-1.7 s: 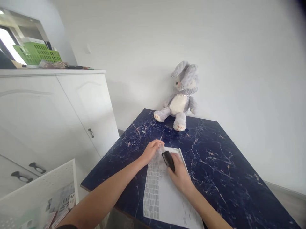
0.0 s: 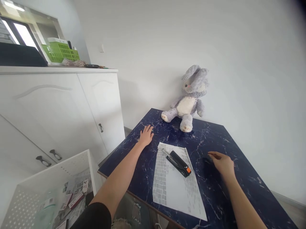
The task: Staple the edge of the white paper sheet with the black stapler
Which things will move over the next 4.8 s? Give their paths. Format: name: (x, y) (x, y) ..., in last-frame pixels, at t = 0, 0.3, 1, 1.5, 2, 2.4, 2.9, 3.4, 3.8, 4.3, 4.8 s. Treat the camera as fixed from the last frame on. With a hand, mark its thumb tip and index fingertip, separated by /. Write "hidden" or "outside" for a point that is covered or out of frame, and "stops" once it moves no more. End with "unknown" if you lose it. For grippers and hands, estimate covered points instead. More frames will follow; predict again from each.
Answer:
black stapler with orange button: (179, 163) (179, 163) (177, 160) (177, 159) (177, 159) (177, 159) (176, 165) (203, 163) (201, 162) (195, 164) (189, 162)
left hand: (154, 133)/(155, 129) (151, 135)/(155, 134) (169, 142)/(171, 139) (169, 155)/(170, 155) (169, 155)/(170, 155) (167, 156)/(170, 154) (173, 166)/(177, 157) (180, 167)/(184, 156) (178, 169)/(188, 166) (181, 171)/(191, 170) (181, 172)/(190, 170)
right hand: (208, 154)/(207, 154) (210, 153)/(211, 152) (178, 162)/(175, 155) (180, 161)/(176, 155) (180, 161)/(176, 155) (181, 161)/(178, 158) (178, 166)/(175, 160) (201, 164)/(199, 161) (198, 163)/(196, 160) (193, 164)/(191, 161) (190, 150)/(187, 154)

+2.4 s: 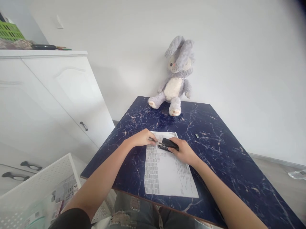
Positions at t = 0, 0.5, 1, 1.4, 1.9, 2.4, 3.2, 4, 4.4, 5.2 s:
black stapler with orange button: (168, 145) (167, 152) (192, 144) (191, 144) (185, 147) (179, 146) (181, 147) (173, 146) (204, 154) (170, 144)
white printed paper sheet: (168, 165) (168, 165) (168, 165) (168, 165) (168, 165) (168, 165) (168, 165) (168, 165) (168, 165) (161, 154)
left hand: (156, 145)/(160, 143) (163, 155)/(166, 144) (170, 154)/(174, 142) (169, 156)/(178, 151) (172, 158)/(181, 155) (171, 158)/(181, 155) (170, 161)/(178, 155) (145, 125)/(142, 135) (151, 126)/(144, 134) (125, 117)/(124, 126)
right hand: (170, 148)/(168, 145) (168, 154)/(164, 148) (190, 147)/(188, 144) (188, 147)/(186, 144) (183, 149)/(181, 146) (179, 135)/(177, 140) (180, 146)/(178, 144) (175, 150)/(175, 146) (210, 153)/(210, 150) (172, 136)/(166, 130)

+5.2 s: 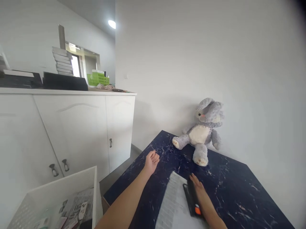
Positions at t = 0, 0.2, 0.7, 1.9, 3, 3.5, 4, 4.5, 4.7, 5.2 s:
black stapler with orange button: (192, 198) (168, 178) (166, 178) (193, 199) (198, 195) (201, 208) (196, 205) (196, 205) (196, 205) (192, 199)
white printed paper sheet: (181, 207) (161, 204) (196, 228) stops
small strip of staples: (230, 202) (230, 202) (230, 202) (230, 202) (230, 202) (189, 176) (166, 161) hidden hidden hidden
left hand: (155, 150)/(151, 158) (149, 148)/(145, 156) (154, 148)/(149, 156) (185, 175)/(186, 175) (180, 169)/(180, 169) (197, 197)/(194, 190) (168, 162)/(172, 161) (171, 163)/(171, 163) (177, 167)/(179, 168) (183, 188)/(184, 186)
right hand: (197, 188)/(188, 177) (174, 174)/(167, 163) (164, 199)/(172, 184) (197, 204)/(191, 190) (202, 203)/(194, 191) (196, 203)/(194, 188) (230, 199)/(228, 196) (233, 198)/(235, 196) (210, 194)/(206, 189) (194, 201)/(191, 196)

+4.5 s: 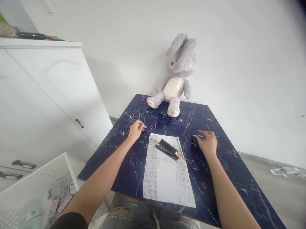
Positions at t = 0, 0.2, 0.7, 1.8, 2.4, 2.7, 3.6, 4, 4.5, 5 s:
black stapler with orange button: (168, 149) (168, 149) (166, 147) (167, 146) (182, 141) (205, 159) (186, 165) (183, 166) (184, 165) (184, 171)
white printed paper sheet: (167, 169) (167, 169) (167, 169) (167, 169) (167, 169) (167, 169) (156, 159) (153, 157) (153, 155) (154, 154)
left hand: (145, 125)/(145, 125) (150, 127)/(153, 127) (157, 142)/(158, 140) (154, 144)/(157, 140) (163, 143)/(165, 140) (171, 160)/(175, 150) (170, 166)/(176, 153) (167, 165)/(175, 157) (166, 163)/(174, 157) (168, 180)/(180, 164)
right hand: (195, 134)/(197, 132) (178, 139)/(176, 135) (166, 148)/(164, 146) (168, 148)/(167, 148) (182, 142)/(182, 140) (202, 158)/(201, 155) (185, 167)/(182, 163) (184, 167)/(183, 165) (182, 168)/(180, 165) (182, 174)/(178, 170)

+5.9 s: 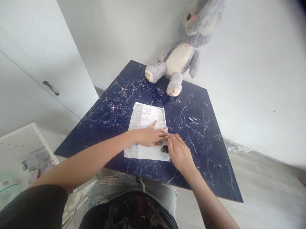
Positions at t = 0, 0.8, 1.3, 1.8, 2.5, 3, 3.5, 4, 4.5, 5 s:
black stapler with orange button: (166, 149) (199, 154) (150, 116) (186, 140) (149, 122) (131, 121) (152, 127) (152, 127) (151, 127) (159, 115)
white printed paper sheet: (148, 132) (148, 132) (148, 132) (148, 132) (144, 139) (129, 140) (153, 146) stops
left hand: (161, 144)/(173, 141) (161, 137)/(168, 125) (134, 96)/(133, 100) (138, 95)/(135, 99) (107, 86)/(107, 95) (99, 82)/(101, 94) (137, 94)/(134, 101) (146, 101)/(147, 106) (148, 101)/(153, 107) (157, 110)/(158, 111)
right hand: (171, 140)/(167, 141) (193, 151)/(194, 151) (152, 123)/(152, 120) unknown

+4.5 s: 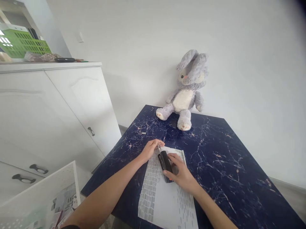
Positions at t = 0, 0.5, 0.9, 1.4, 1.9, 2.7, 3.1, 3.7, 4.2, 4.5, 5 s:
black stapler with orange button: (165, 165) (172, 151) (172, 152) (174, 165) (178, 172) (173, 166) (172, 164) (172, 164) (172, 164) (172, 167) (177, 162)
small strip of staples: (143, 133) (143, 133) (143, 133) (143, 133) (143, 133) (156, 140) (161, 155) hidden hidden hidden hidden
left hand: (159, 139)/(164, 143) (167, 148)/(169, 148) (166, 147)/(167, 149) (162, 144)/(167, 137) (170, 159)/(172, 151) (152, 140)/(154, 141) (163, 155)/(163, 156) (162, 156)/(163, 157) (160, 156)/(162, 156) (161, 157)/(163, 157) (167, 156)/(167, 154)
right hand: (166, 170)/(163, 156) (175, 164)/(164, 154) (177, 163)/(166, 153) (174, 165)/(171, 153) (181, 165)/(177, 162) (172, 163)/(172, 154) (173, 166)/(169, 160) (173, 166)/(170, 161) (173, 166)/(170, 162) (172, 168)/(169, 164) (179, 164)/(178, 160)

